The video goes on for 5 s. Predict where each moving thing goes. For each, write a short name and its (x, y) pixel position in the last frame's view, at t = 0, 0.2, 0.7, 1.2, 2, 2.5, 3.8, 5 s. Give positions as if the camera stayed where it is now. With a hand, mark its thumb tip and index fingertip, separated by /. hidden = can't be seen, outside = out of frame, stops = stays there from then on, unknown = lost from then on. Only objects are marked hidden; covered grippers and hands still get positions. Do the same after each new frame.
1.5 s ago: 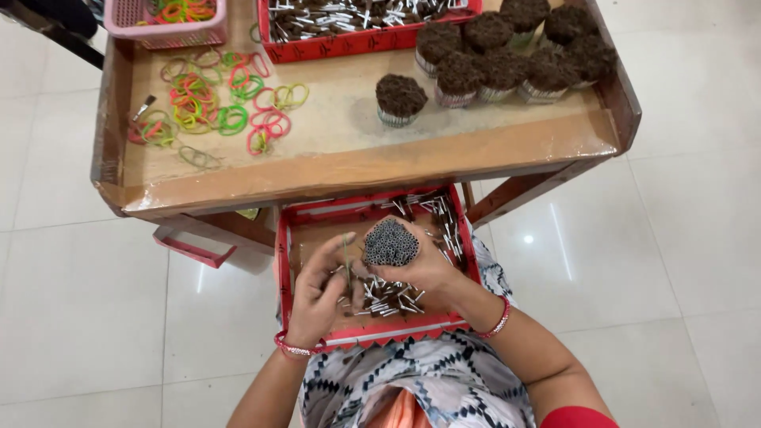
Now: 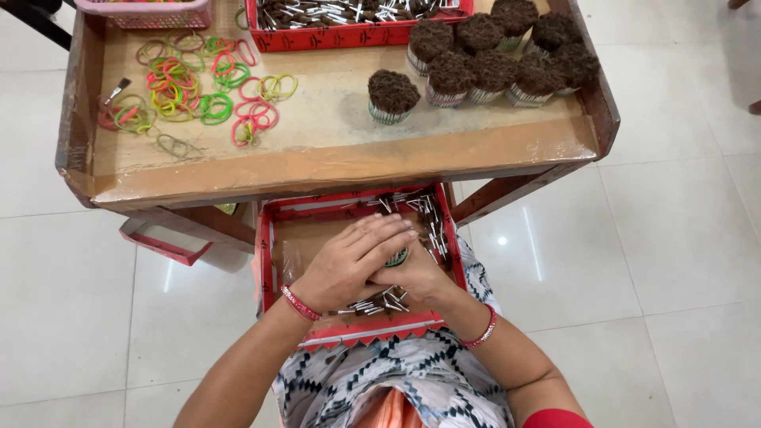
round bundle of brown-bristled brush heads: (396, 253) (398, 252) (352, 133) (333, 121) (319, 109) (320, 119) (306, 123) (253, 113)
left hand: (386, 279)/(405, 230) (387, 281)/(407, 237) (351, 184)/(336, 113) (316, 159)/(287, 107) (361, 117)/(343, 84) (358, 139)/(356, 98) (334, 132)/(326, 95) (297, 125)/(266, 59)
right hand: (371, 273)/(366, 235) (370, 270)/(367, 232) (351, 162)/(344, 99) (351, 152)/(347, 103) (394, 139)/(387, 117) (390, 141)/(385, 121) (382, 126)/(374, 102) (323, 109)/(321, 94)

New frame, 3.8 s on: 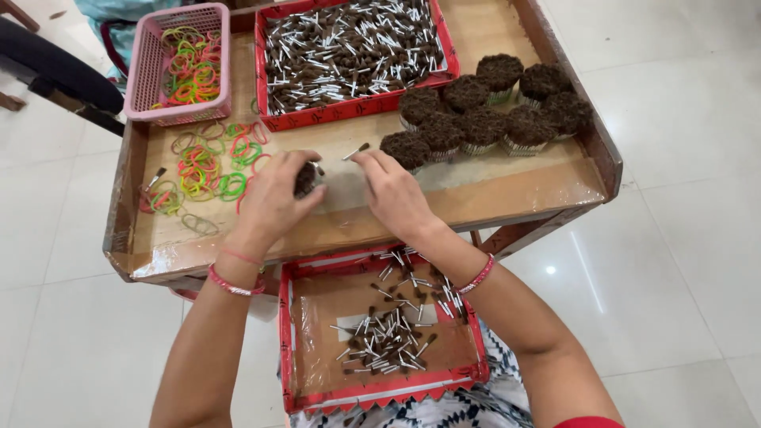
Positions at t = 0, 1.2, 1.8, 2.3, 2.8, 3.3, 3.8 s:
round bundle of brown-bristled brush heads: (308, 178) (253, 176) (318, 169) (332, 175) (347, 154) stops
small bunch of metal-ferrule brush heads: (357, 152) hidden (401, 248) (409, 291) (406, 311) (409, 320) (432, 308)
left hand: (321, 186)/(311, 156) (278, 186)/(247, 136) (337, 179)/(325, 143) (352, 188)/(329, 137) (361, 172)/(342, 117) (365, 290)/(368, 273) (390, 262)/(383, 248)
right hand: (366, 177)/(355, 156) (321, 165)/(319, 152) (405, 246)/(396, 249) (414, 296)/(403, 294) (403, 321)/(394, 318) (409, 332)/(403, 331) (436, 303)/(426, 313)

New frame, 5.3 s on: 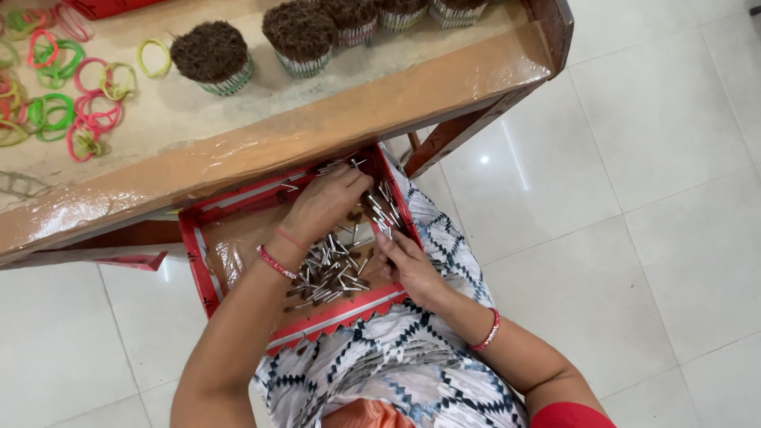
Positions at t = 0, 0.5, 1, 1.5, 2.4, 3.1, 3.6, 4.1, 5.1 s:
small bunch of metal-ferrule brush heads: (385, 232) (364, 231) (365, 236) (366, 239) (365, 236) (365, 238) (362, 235) (358, 239) (368, 238)
left hand: (356, 199)/(365, 185) (345, 275)/(358, 256) (347, 256)/(338, 241) (355, 285)/(353, 272) (340, 279)/(351, 260) (270, 202)/(272, 187) (346, 267)/(350, 250) (292, 229)/(287, 219) (343, 260)/(342, 251)
right hand: (385, 235)/(378, 248) (368, 232)/(354, 236) (366, 230)/(351, 226) (365, 240)/(351, 243) (363, 238)/(349, 236) (361, 238)/(350, 245) (364, 234)/(352, 234) (352, 244)/(342, 242) (365, 236)/(354, 233)

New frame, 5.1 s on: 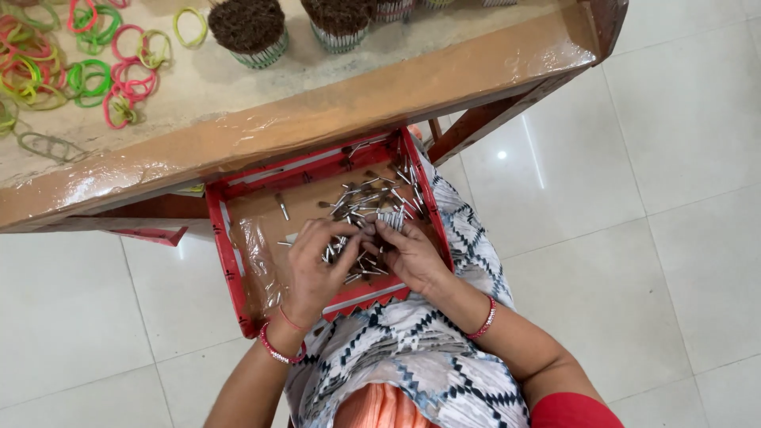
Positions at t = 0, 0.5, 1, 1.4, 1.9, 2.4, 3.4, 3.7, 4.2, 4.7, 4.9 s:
small bunch of metal-ferrule brush heads: (388, 227) (400, 225) (384, 224) (396, 218) (393, 222) (384, 232) (401, 237) (412, 230) (411, 237) (408, 237) (406, 247)
left hand: (365, 245)/(365, 236) (353, 193)/(353, 174) (365, 260)/(374, 238) (378, 258)/(374, 239) (357, 243)/(348, 226) (348, 209)/(346, 198) (380, 183)/(375, 169) (373, 192)/(374, 178) (366, 198)/(364, 188) (381, 213)/(390, 190) (383, 210)/(394, 195)
right hand: (384, 225)/(374, 221) (393, 224)/(384, 223) (383, 227)/(373, 224) (385, 218)/(377, 207) (386, 217)/(376, 210) (373, 232)/(361, 224) (393, 234)/(380, 236) (401, 229)/(390, 226) (403, 233)/(396, 235) (400, 234)/(389, 233) (398, 244)/(386, 245)

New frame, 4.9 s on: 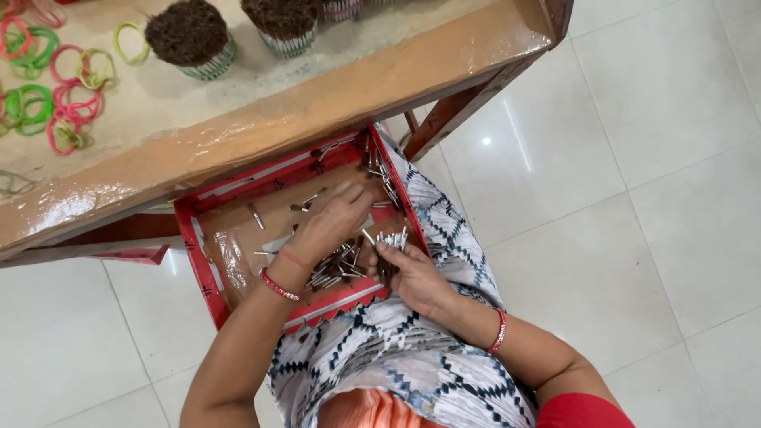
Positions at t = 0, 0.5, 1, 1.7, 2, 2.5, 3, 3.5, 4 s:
small bunch of metal-ferrule brush heads: (390, 247) (392, 241) (394, 243) (398, 238) (387, 234) (389, 227) (388, 227) (369, 271) (398, 236)
left hand: (363, 212)/(372, 196) (371, 212)/(380, 190) (360, 201)/(361, 188) (364, 220)/(358, 202) (371, 250)/(368, 219) (374, 269)/(353, 228) (344, 261)/(339, 250) (374, 294)/(381, 239) (375, 182)/(367, 155)
right hand: (381, 245)/(370, 247) (385, 238)/(373, 236) (387, 243)/(377, 240) (389, 234)/(380, 227) (380, 233)/(370, 226) (381, 222)/(366, 223) (383, 218)/(363, 217) (359, 262)/(349, 259) (385, 230)/(371, 233)

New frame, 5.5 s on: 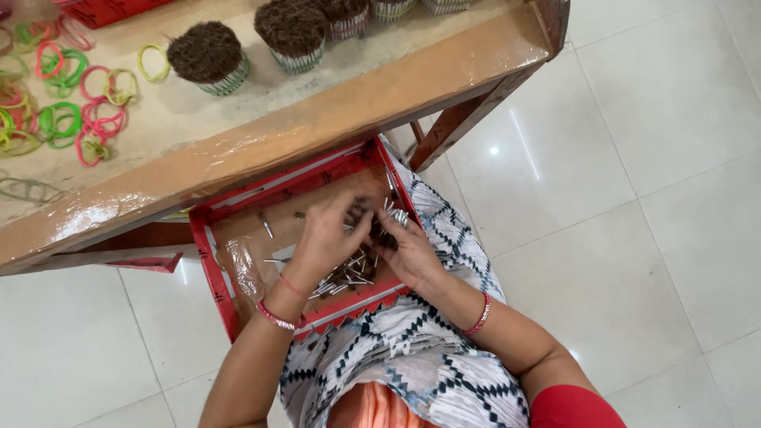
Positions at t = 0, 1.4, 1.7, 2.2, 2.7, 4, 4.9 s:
small bunch of metal-ferrule brush heads: (391, 224) (398, 243) (393, 243) (397, 241) (398, 237) (389, 239) (386, 231)
left hand: (368, 218)/(369, 193) (326, 211)/(322, 197) (328, 225)/(325, 209) (331, 207)/(326, 194) (372, 242)/(376, 227) (347, 247)/(340, 234) (357, 268)/(337, 243)
right hand: (386, 216)/(375, 210) (389, 242)/(381, 243) (380, 242)/(370, 239) (387, 242)/(379, 241) (395, 228)/(385, 234) (377, 238)/(369, 234) (376, 231)/(366, 232)

